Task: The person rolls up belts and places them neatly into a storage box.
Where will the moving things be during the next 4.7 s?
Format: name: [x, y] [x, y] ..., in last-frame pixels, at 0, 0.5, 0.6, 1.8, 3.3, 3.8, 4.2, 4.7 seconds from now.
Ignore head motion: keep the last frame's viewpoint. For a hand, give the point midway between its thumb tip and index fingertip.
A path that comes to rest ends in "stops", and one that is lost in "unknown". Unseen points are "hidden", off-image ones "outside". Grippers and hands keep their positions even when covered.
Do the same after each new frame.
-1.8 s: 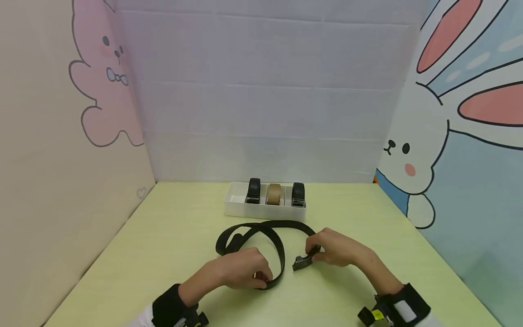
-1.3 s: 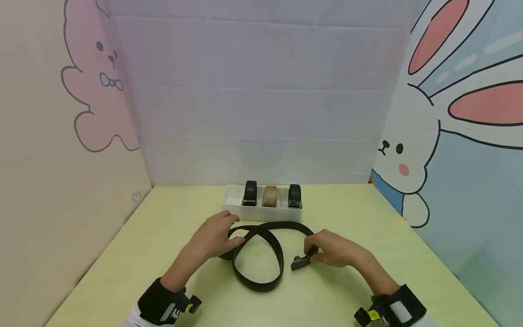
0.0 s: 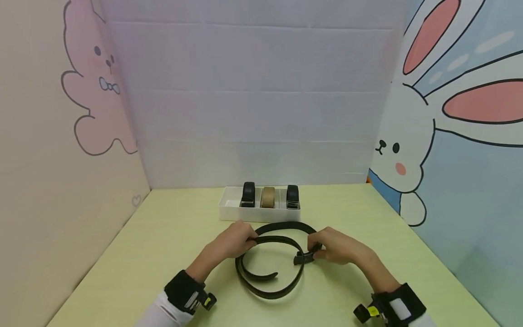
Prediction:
black belt with metal buckle: [276, 239] [268, 244] [272, 245] [268, 243] [267, 246] [265, 248] stops
left hand: [253, 245] [254, 249] [258, 260] [265, 270] stops
right hand: [310, 257] [318, 246] [318, 246] [283, 267] [280, 270] [277, 273] [279, 269] [272, 276]

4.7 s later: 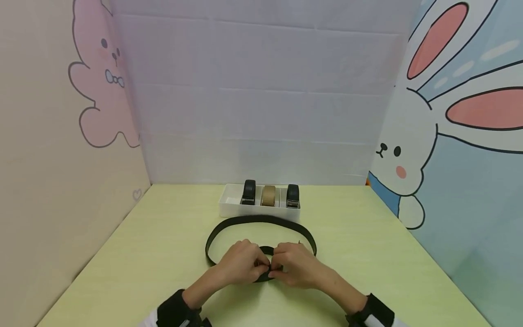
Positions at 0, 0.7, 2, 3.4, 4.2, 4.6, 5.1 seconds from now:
left hand: [267, 269] [267, 271] [267, 274] [255, 261] [262, 265] [268, 268] [273, 271]
right hand: [272, 274] [277, 267] [276, 261] [283, 274] [281, 269] [269, 278] [270, 268]

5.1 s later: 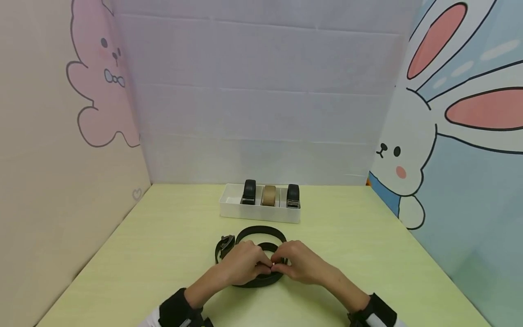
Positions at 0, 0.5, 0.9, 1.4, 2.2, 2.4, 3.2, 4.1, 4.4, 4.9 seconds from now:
black belt with metal buckle: [266, 246] [268, 245] [269, 245] [271, 244] [271, 270] [267, 266] [270, 265] [271, 268] stops
left hand: [272, 271] [267, 271] [269, 270] [277, 283] [258, 282] [243, 280] [249, 279] [262, 280] [259, 279] [258, 278]
right hand: [270, 268] [273, 269] [272, 270] [274, 270] [277, 269] [280, 267] [281, 267] [278, 270] stops

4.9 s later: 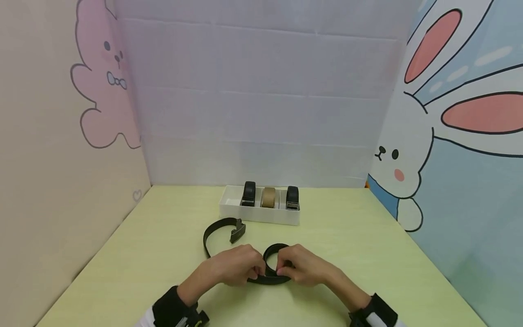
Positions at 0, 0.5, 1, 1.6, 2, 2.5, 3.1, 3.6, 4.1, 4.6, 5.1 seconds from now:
black belt with metal buckle: [270, 271] [269, 271] [266, 272] [265, 270] [265, 270] [264, 270] [270, 248] [279, 252] [276, 251] stops
left hand: [257, 279] [258, 275] [210, 237] [239, 243] [239, 260] [260, 255] [268, 279] [264, 279] [260, 274] [257, 267] [257, 268]
right hand: [277, 273] [277, 280] [278, 281] [280, 283] [280, 283] [278, 280] [275, 276] [295, 250] [299, 252] [291, 275] [288, 266]

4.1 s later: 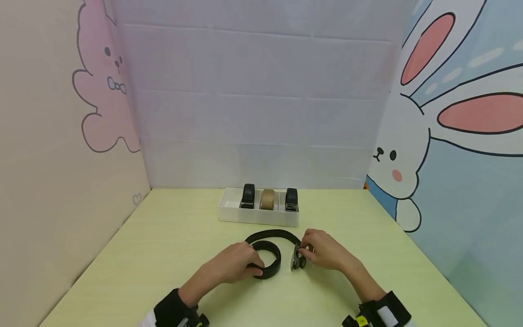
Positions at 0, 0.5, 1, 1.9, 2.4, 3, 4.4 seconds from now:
black belt with metal buckle: [275, 253] [272, 252] [272, 253] [268, 270] [268, 272] [268, 273] [269, 251]
left hand: [259, 275] [257, 269] [257, 269] [261, 274] [260, 272] [263, 276] [273, 252]
right hand: [298, 253] [291, 276] [287, 267] [277, 278] [276, 277] [273, 274] [283, 243]

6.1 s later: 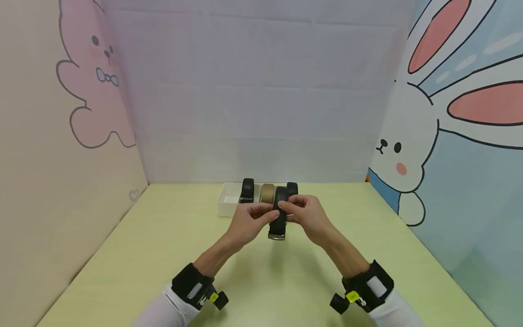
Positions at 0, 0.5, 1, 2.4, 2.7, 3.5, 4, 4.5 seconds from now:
black belt with metal buckle: [279, 214] [285, 203] [284, 204] [242, 205] [233, 191] [230, 178] [226, 184] hidden
left hand: [277, 212] [281, 214] [277, 224] [240, 210] [231, 194] [225, 185] [223, 186] unknown
right hand: [280, 206] [289, 194] [291, 195] [242, 197] [234, 196] [230, 188] [228, 187] unknown

